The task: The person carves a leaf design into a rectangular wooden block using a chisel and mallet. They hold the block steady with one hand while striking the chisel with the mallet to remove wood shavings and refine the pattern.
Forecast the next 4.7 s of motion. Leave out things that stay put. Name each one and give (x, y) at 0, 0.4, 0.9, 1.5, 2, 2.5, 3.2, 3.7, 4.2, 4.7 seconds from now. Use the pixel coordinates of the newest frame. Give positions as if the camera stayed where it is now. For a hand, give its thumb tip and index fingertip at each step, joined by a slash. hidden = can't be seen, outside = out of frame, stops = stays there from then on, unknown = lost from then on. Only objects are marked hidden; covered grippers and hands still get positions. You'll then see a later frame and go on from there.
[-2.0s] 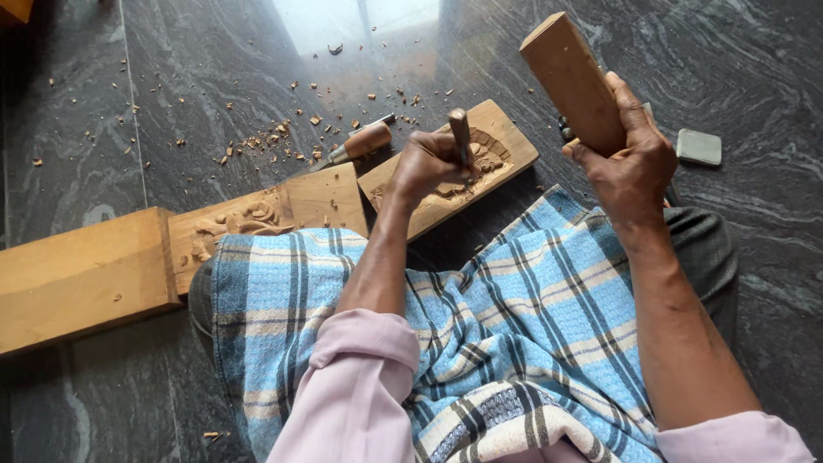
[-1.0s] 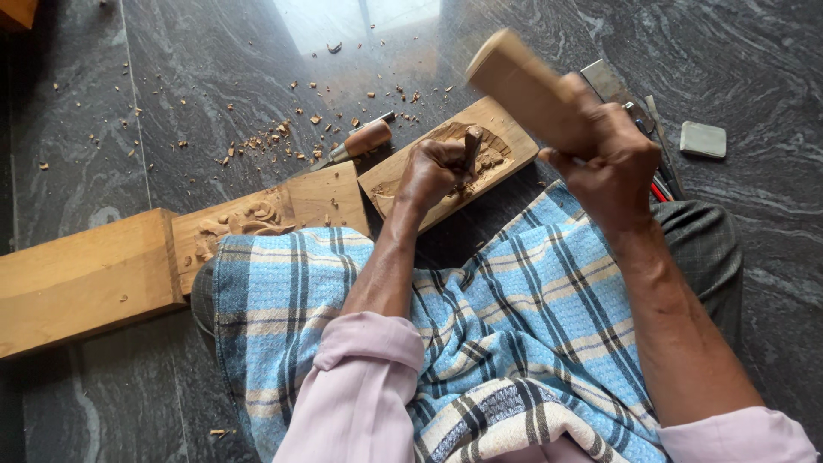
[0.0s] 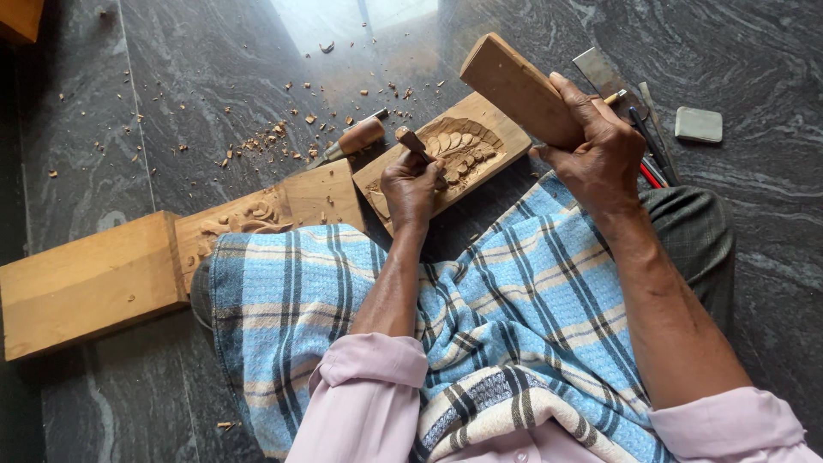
wooden mallet: (538, 103) (512, 80) (500, 109) (554, 79) (534, 85) (505, 116) (531, 99) (524, 103) (514, 100) (508, 96)
slim metal carving chisel: (418, 150) (437, 149) (457, 157) (429, 150) (439, 148) (449, 145) (411, 128) (434, 145) (437, 146) (444, 149)
left hand: (438, 160)/(438, 157) (447, 164)/(451, 161) (461, 165)/(466, 152) (447, 165)/(447, 157) (456, 165)/(455, 163) (454, 161)/(460, 160) (433, 146)/(431, 140) (449, 166)/(447, 160) (452, 170)/(452, 162) (452, 172)/(459, 161)
right hand: (530, 150)/(555, 74) (514, 124)/(544, 53) (516, 125)/(516, 75) (538, 130)/(584, 57) (524, 134)/(563, 65) (524, 137)/(517, 89) (539, 142)/(558, 79) (530, 144)/(543, 78) (524, 138)/(538, 78) (516, 127)/(542, 69)

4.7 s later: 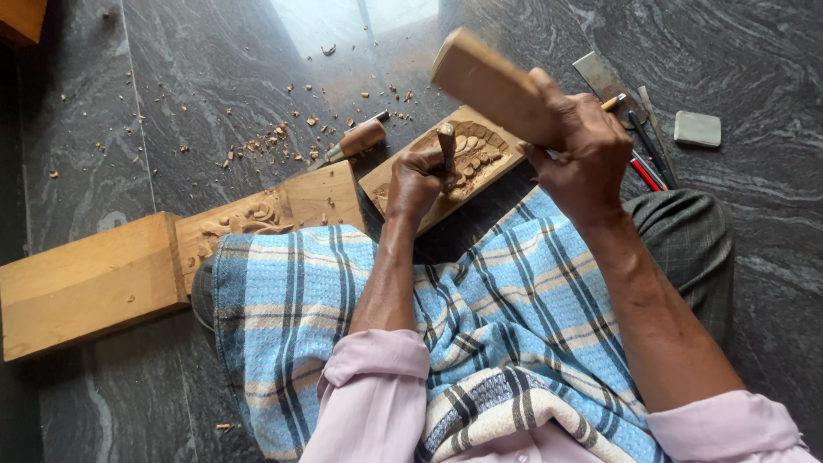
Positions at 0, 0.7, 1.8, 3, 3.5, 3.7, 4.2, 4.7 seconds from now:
wooden mallet: (512, 98) (505, 115) (522, 99) (525, 99) (515, 104) (501, 116) (536, 94) (527, 101)
slim metal carving chisel: (447, 150) (457, 171) (440, 150) (425, 140) (437, 147) (442, 150) (421, 133) (433, 148)
left hand: (456, 174)/(462, 162) (461, 183)/(467, 171) (456, 168)/(454, 163) (446, 162)/(442, 153) (454, 167)/(450, 164) (458, 173)/(456, 166) (440, 157)/(440, 147) (444, 170)/(448, 161)
right hand: (519, 128)/(546, 71) (529, 138)/(531, 83) (525, 141)/(548, 78) (530, 144)/(547, 80) (524, 145)/(537, 85) (520, 136)/(519, 85) (539, 135)/(565, 70) (529, 147)/(549, 81)

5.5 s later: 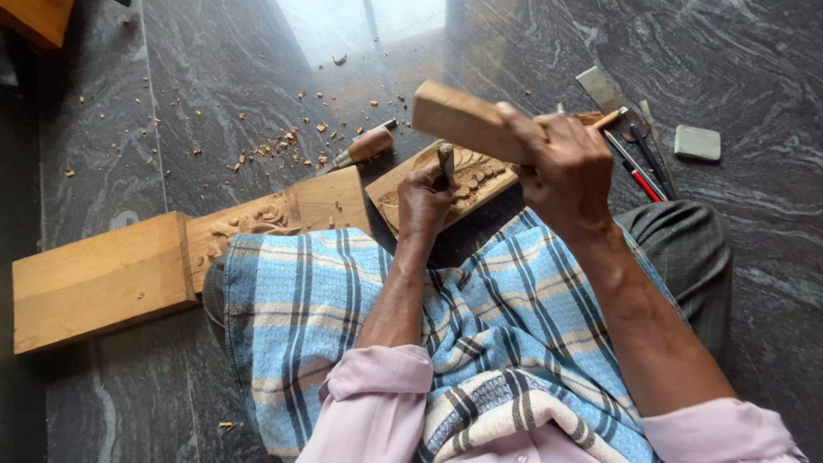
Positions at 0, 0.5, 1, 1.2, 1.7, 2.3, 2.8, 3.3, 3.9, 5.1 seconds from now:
wooden mallet: (489, 129) (568, 81) (563, 83) (523, 81) (509, 127) (528, 106) (529, 97) (478, 134) (522, 113) (486, 115)
slim metal carving chisel: (447, 167) (430, 155) (439, 160) (442, 162) (423, 157) (428, 161) (436, 165) (443, 167) (431, 165) (440, 171)
left hand: (454, 180)/(459, 179) (440, 176)/(442, 173) (446, 179)/(449, 178) (446, 181)/(453, 175) (423, 183)/(426, 166) (438, 178)/(443, 178) (439, 180)/(446, 173) (435, 181)/(446, 177) (441, 188)/(445, 180) (436, 188)/(442, 168)
right hand: (517, 139)/(509, 101) (555, 133)/(600, 72) (554, 128)/(607, 66) (519, 133)/(540, 90) (525, 150)/(534, 98) (526, 152)/(555, 89) (531, 143)/(561, 83) (511, 147)/(492, 113) (528, 157)/(548, 93) (510, 154)/(518, 103)

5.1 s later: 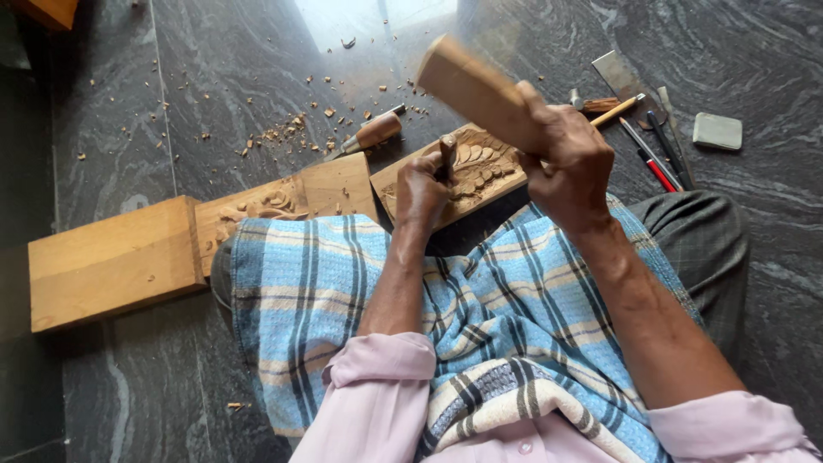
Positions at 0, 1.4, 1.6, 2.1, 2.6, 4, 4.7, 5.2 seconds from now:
wooden mallet: (495, 100) (484, 121) (480, 119) (514, 103) (511, 108) (514, 97) (491, 122) (523, 95)
slim metal carving chisel: (449, 159) (445, 158) (446, 156) (429, 151) (441, 154) (444, 157) (442, 159) (432, 152)
left hand: (444, 177)/(451, 157) (443, 173)/(455, 170) (443, 171)/(454, 169) (441, 176)/(443, 171) (447, 176)/(452, 173) (441, 174)/(453, 171) (439, 175)/(443, 172) (441, 175)/(442, 172)
right hand: (520, 141)/(528, 87) (524, 135)/(510, 103) (517, 135)/(501, 102) (534, 147)/(544, 86) (533, 150)/(536, 90) (538, 141)/(547, 82) (529, 131)/(518, 96) (549, 141)/(555, 78)

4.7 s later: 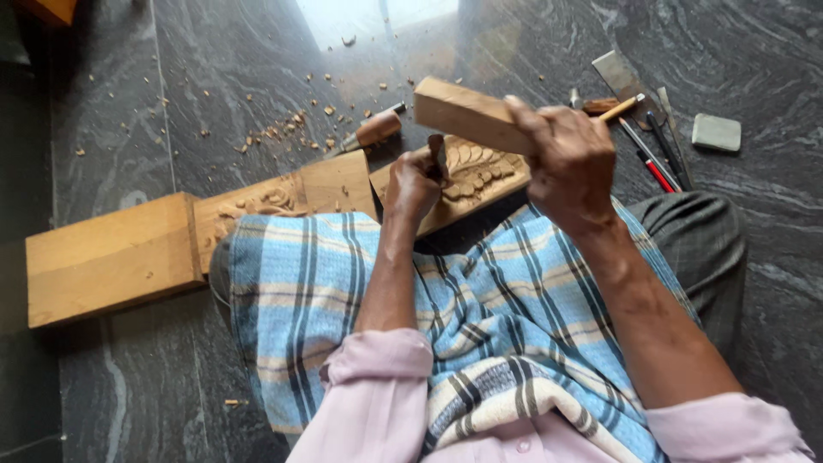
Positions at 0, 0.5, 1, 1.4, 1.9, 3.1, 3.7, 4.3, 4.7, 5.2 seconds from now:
wooden mallet: (489, 121) (519, 93) (496, 95) (494, 119) (582, 73) (533, 91) (482, 128) (532, 89) (460, 130) (543, 127)
slim metal carving chisel: (440, 158) (429, 150) (440, 154) (436, 151) (427, 152) (424, 154) (436, 159) (417, 155) (420, 162) (366, 141)
left hand: (437, 174)/(440, 171) (439, 174)/(440, 171) (437, 172)/(450, 166) (438, 168)/(445, 158) (439, 174)/(439, 168) (431, 169)/(435, 163) (434, 170)/(442, 174) (429, 174)/(429, 164) (430, 170)/(427, 171) (389, 143)/(384, 135)
right hand: (527, 129)/(515, 94) (546, 139)/(552, 77) (525, 134)/(539, 78) (537, 137)/(527, 93) (556, 138)/(583, 104) (555, 132)/(566, 70) (532, 132)/(510, 97) (561, 130)/(572, 78) (499, 149)/(488, 107) (556, 162)/(564, 116)

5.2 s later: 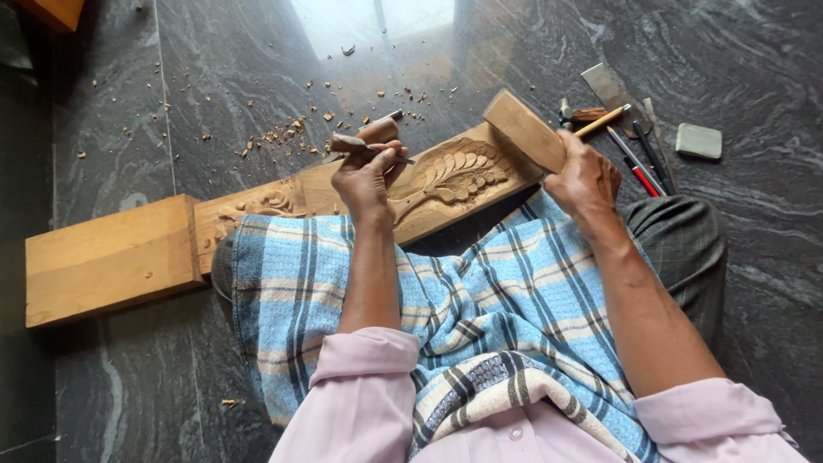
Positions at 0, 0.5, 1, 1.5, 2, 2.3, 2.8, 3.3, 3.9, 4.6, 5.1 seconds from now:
wooden mallet: (538, 139) (553, 144) (557, 150) stops
slim metal carving chisel: (369, 148) (389, 133) (484, 194) (522, 154) (506, 175) (500, 189) (482, 199) (485, 196) (487, 198) (486, 190) (500, 202)
wooden block with leaf carving: (453, 181) (453, 181) (453, 181) (457, 182) (446, 157) (454, 159) (464, 169) (467, 168) stops
left hand: (391, 150)/(386, 143) (407, 134)/(405, 125) (482, 182)/(473, 191) (436, 237)/(394, 153) (488, 215)/(405, 182) (440, 164)/(404, 146) (471, 130)/(421, 99) (460, 116)/(442, 89) (461, 118)/(441, 93) (463, 121)/(443, 95) (450, 124)/(426, 103)
right hand: (550, 173)/(557, 129) (545, 176)/(566, 164) (485, 201)/(491, 155) (526, 170)/(517, 170) (515, 183)/(510, 183) (511, 198)/(504, 184) (488, 210)/(485, 196) (489, 207)/(487, 197) (491, 206)/(488, 209) (491, 200)/(486, 193) (508, 209)/(501, 192)

